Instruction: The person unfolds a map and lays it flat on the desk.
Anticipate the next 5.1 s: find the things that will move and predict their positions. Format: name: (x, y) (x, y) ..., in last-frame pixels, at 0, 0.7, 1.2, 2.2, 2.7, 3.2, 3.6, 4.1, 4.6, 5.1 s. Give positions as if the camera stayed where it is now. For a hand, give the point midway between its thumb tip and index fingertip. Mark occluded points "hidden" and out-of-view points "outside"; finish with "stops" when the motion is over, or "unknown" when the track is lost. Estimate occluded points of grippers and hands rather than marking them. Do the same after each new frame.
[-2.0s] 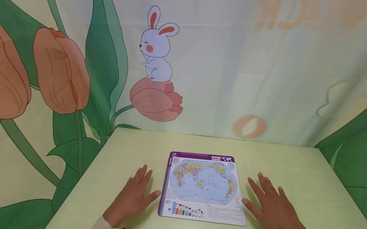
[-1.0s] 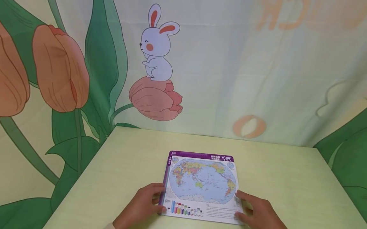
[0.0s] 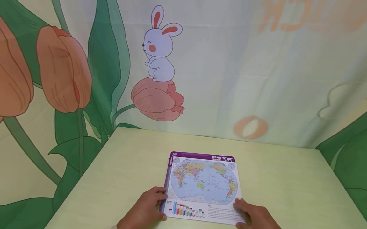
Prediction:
folded world map with purple border: (203, 186) (203, 186) (201, 186) (198, 181) stops
left hand: (170, 198) (169, 200) (169, 200) (177, 209) unknown
right hand: (229, 206) (230, 205) (231, 205) (234, 185) (235, 179) (233, 179) (222, 184) (197, 203) (180, 214) (179, 216)

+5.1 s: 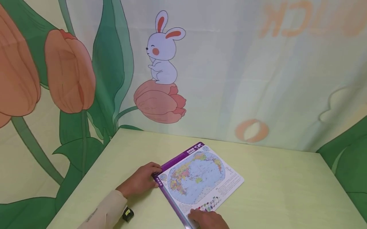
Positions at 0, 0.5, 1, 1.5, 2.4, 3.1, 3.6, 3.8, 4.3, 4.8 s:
folded world map with purple border: (198, 180) (198, 179) (198, 178) (198, 176) (198, 173) stops
left hand: (163, 172) (163, 172) (165, 175) (167, 179) (171, 186) (176, 193) stops
right hand: (186, 219) (187, 221) (195, 215) (203, 211) (212, 203) (219, 193) (209, 192) (199, 192) (184, 192) (180, 192)

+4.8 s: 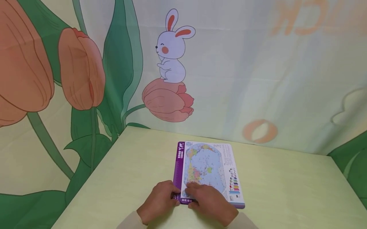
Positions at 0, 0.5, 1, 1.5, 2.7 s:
left hand: (181, 191) (181, 192) (180, 192) (180, 192) (164, 188)
right hand: (186, 191) (191, 189) (205, 189) (223, 190) (251, 185)

